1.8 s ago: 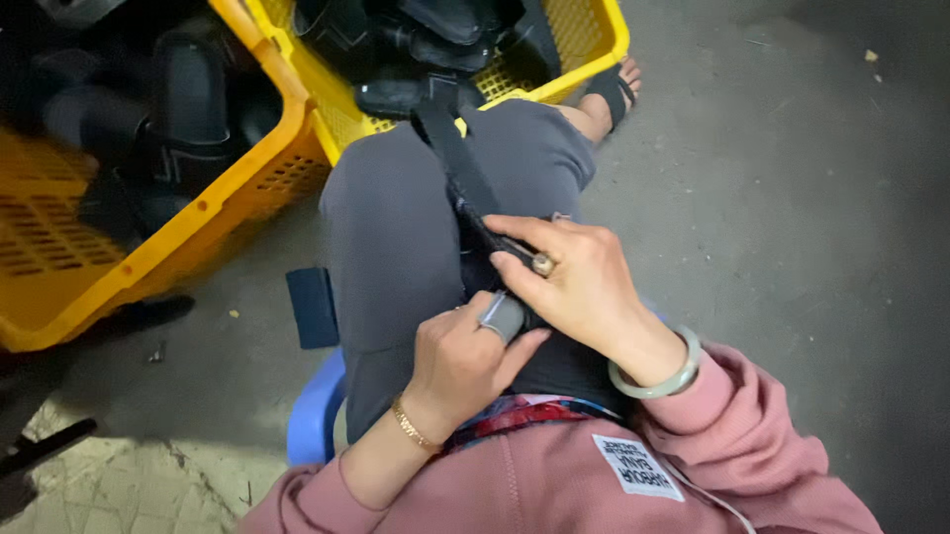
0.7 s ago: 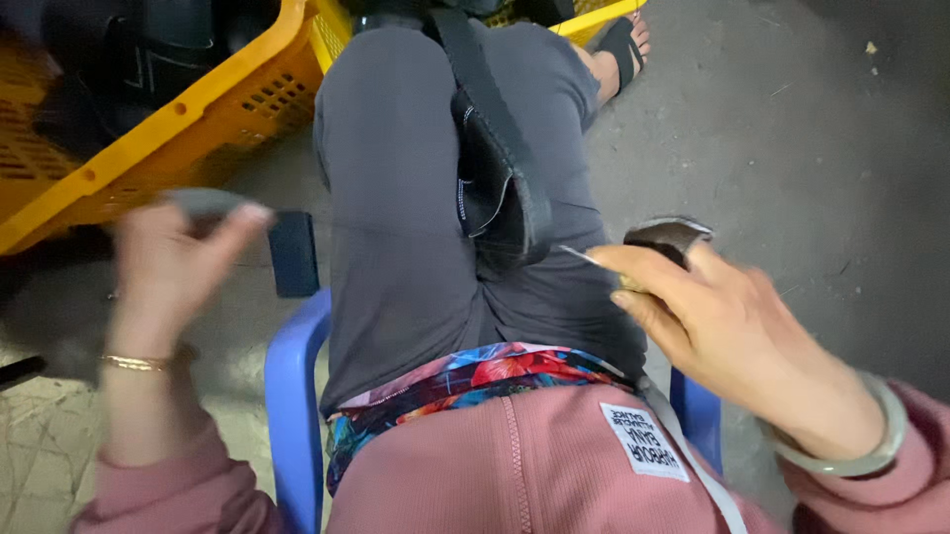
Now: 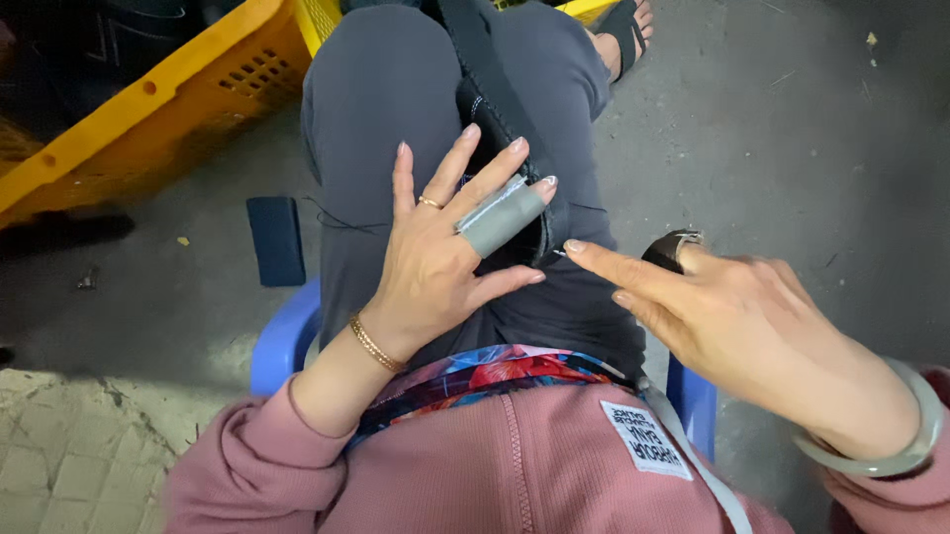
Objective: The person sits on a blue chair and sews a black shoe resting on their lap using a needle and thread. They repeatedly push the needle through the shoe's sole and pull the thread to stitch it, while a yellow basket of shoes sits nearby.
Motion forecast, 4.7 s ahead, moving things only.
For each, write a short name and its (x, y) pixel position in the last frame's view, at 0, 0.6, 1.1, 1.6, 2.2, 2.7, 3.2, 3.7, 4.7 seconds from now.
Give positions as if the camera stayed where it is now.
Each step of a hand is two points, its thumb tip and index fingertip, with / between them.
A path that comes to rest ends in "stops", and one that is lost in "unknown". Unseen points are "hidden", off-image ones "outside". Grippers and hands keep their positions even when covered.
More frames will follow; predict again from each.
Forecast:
black shoe: (502, 119) (497, 112) (517, 142) (516, 131) (521, 125) (507, 135) stops
wooden-handled stitching awl: (612, 270) (597, 251) (616, 274) (607, 271) (617, 276) (627, 279) (596, 348) (907, 202) (650, 270)
black thread: (349, 224) (349, 224) (349, 224) (519, 256) (604, 262) (519, 239) (526, 291) (506, 242) (427, 187)
left hand: (546, 274)/(549, 189) (551, 259)/(563, 182) (519, 315)/(507, 298) (526, 272)/(536, 218) (544, 241)/(580, 219) (485, 255)/(472, 233) (577, 374)/(570, 343) (477, 249)/(478, 236) (340, 121)/(353, 169)
right hand: (631, 303)/(584, 247) (597, 270)/(580, 238) (594, 296)/(579, 235) (597, 290)/(575, 241) (750, 373)/(675, 305) (590, 276)/(597, 288) (585, 321)/(532, 287) (823, 181)/(854, 173) (635, 214)/(656, 264)

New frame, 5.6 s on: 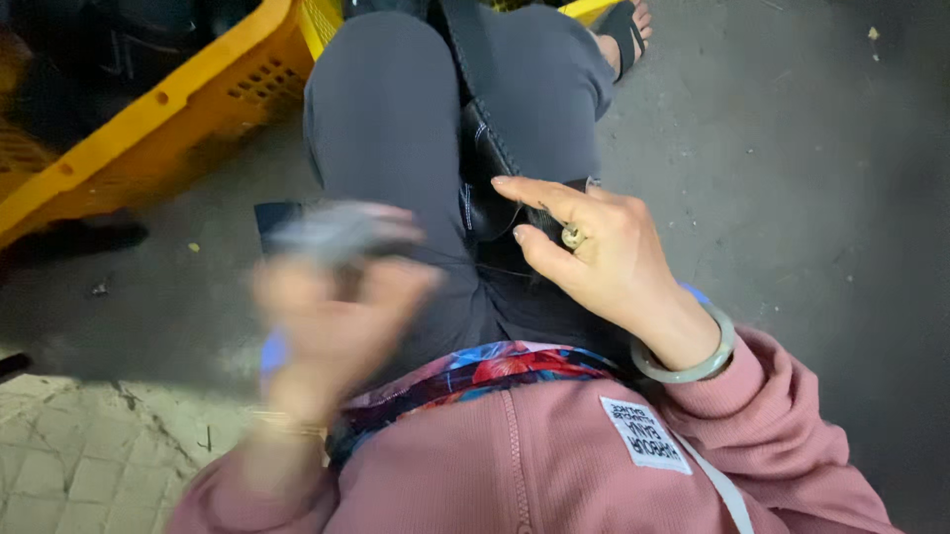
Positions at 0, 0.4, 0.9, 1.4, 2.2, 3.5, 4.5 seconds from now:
black shoe: (493, 136) (497, 150) (497, 155) (496, 137) (497, 137) (519, 140) (514, 145)
wooden-handled stitching awl: (570, 236) (584, 237) (624, 271) (602, 283) (630, 286) (597, 279) hidden
black thread: (502, 271) (375, 239) (396, 245) (363, 244) (363, 244) (363, 244) (371, 268)
left hand: (308, 252)/(340, 216) (541, 280)/(518, 247) (340, 244)/(318, 224) (534, 285)/(527, 202) (538, 280)/(539, 203) (531, 329)/(522, 336) (534, 270)/(577, 230)
right hand: (527, 231)/(501, 189) (541, 258)/(530, 176) (640, 298)/(603, 244) (620, 310)/(573, 261) (677, 323)/(580, 263) (612, 292)/(558, 243) (673, 301)/(577, 252)

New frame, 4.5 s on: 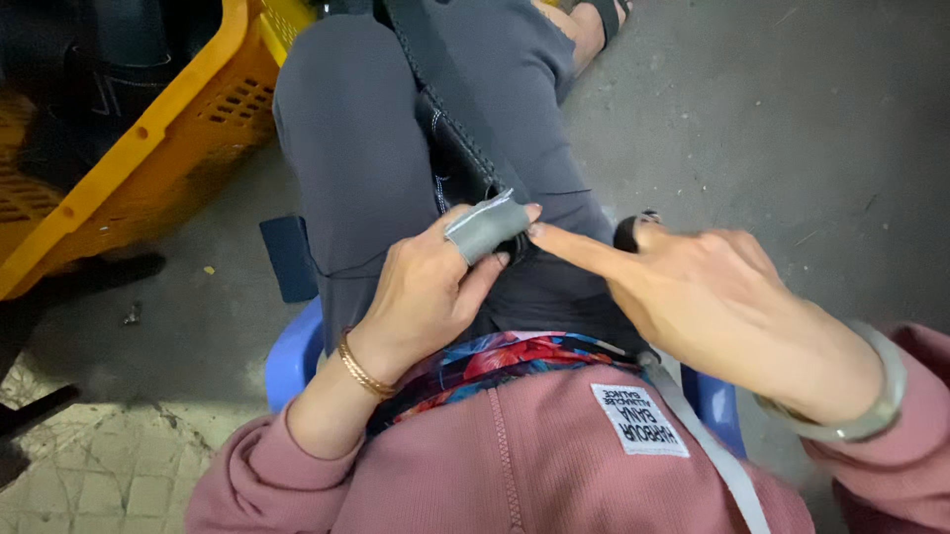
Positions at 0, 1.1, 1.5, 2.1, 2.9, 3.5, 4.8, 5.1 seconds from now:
black shoe: (459, 131) (450, 129) (450, 129) (450, 129) (450, 129) (450, 129) (430, 131) (426, 137)
wooden-handled stitching awl: hidden (591, 263) (567, 307) (591, 244) (630, 219) (570, 259) (544, 260) (543, 271)
black thread: (349, 271) (535, 249) (517, 304) (498, 245) (528, 226) (450, 252) (298, 250) (298, 250)
left hand: (499, 256)/(533, 211) (475, 302)/(463, 304) (499, 330)/(503, 324) (383, 269)/(442, 259) (504, 278)/(479, 265) (425, 253)/(398, 198) (503, 288)/(461, 233) (455, 352)/(460, 347)
right hand: (647, 273)/(543, 232) (538, 264)/(541, 274) (516, 317)/(502, 296) (548, 249)/(536, 216) (559, 210)/(565, 209) (593, 278)/(533, 238) (560, 288)/(528, 246) (555, 298)/(531, 257)

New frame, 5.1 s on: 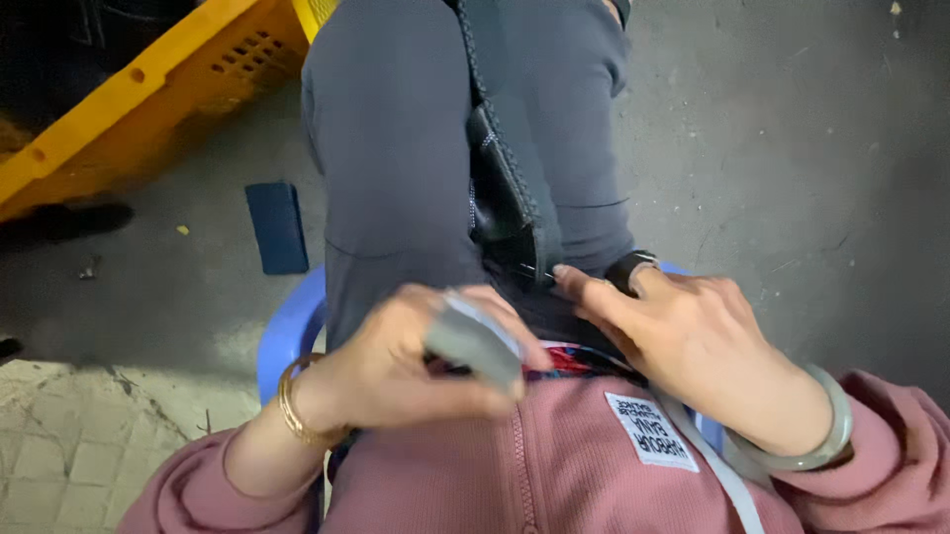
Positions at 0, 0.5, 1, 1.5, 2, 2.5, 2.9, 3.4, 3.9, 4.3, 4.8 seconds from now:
wooden-handled stitching awl: (579, 291) (622, 298) (671, 307) (729, 317) (729, 312) (689, 292) (701, 291) (617, 324) (598, 336) (784, 207) (627, 306)
black thread: (378, 254) (387, 254) (607, 288) (610, 301) (605, 285) (604, 282) (496, 255) (518, 269) (547, 317) (685, 217) (551, 302)
left hand: (518, 383)/(515, 374) (527, 300)/(544, 241) (525, 268)/(543, 237) (502, 256)/(497, 247) (517, 263)/(498, 274) (528, 268)/(519, 255) (461, 235)/(441, 216) (482, 292)/(456, 288) (575, 360)/(578, 356) (497, 275)/(496, 250) (508, 268)/(501, 269)
right hand: (588, 320)/(569, 275) (635, 318)/(566, 260) (741, 382)/(679, 307) (701, 325)/(684, 329) (733, 279)/(711, 269) (658, 297)/(654, 272) (669, 294)/(663, 273) (563, 303)/(557, 304) (566, 353)/(556, 332) (734, 198)/(734, 158) (566, 318)/(567, 309)

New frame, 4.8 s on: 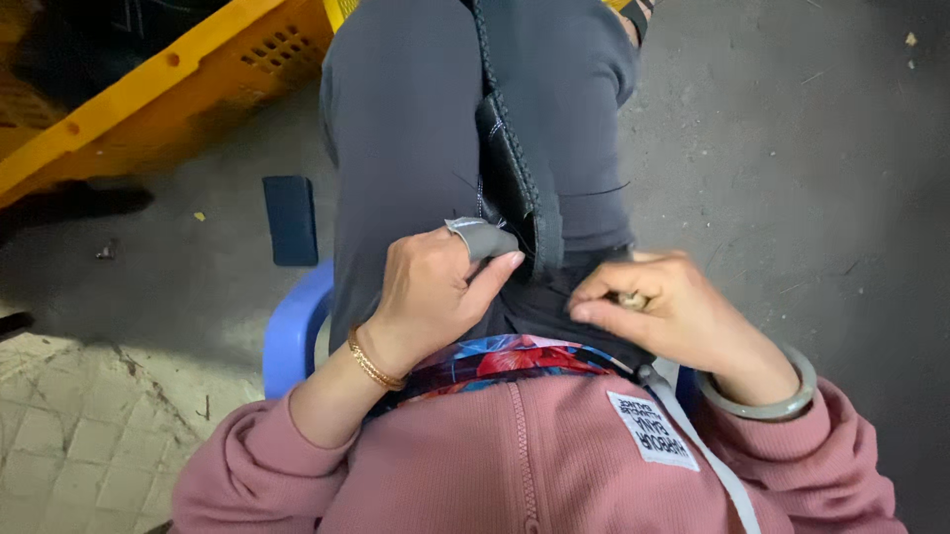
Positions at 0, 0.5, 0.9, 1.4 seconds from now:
wooden-handled stitching awl: (631, 300) (710, 227) (865, 263) (647, 275)
black thread: (557, 289) (620, 232) (695, 233) (542, 216)
left hand: (516, 256)/(509, 257) (451, 220)/(418, 229) (395, 191)/(400, 209) (498, 85)/(502, 129)
right hand: (571, 309)/(572, 301) (657, 220)/(661, 224) (891, 194)/(899, 229) (582, 263)/(587, 279)

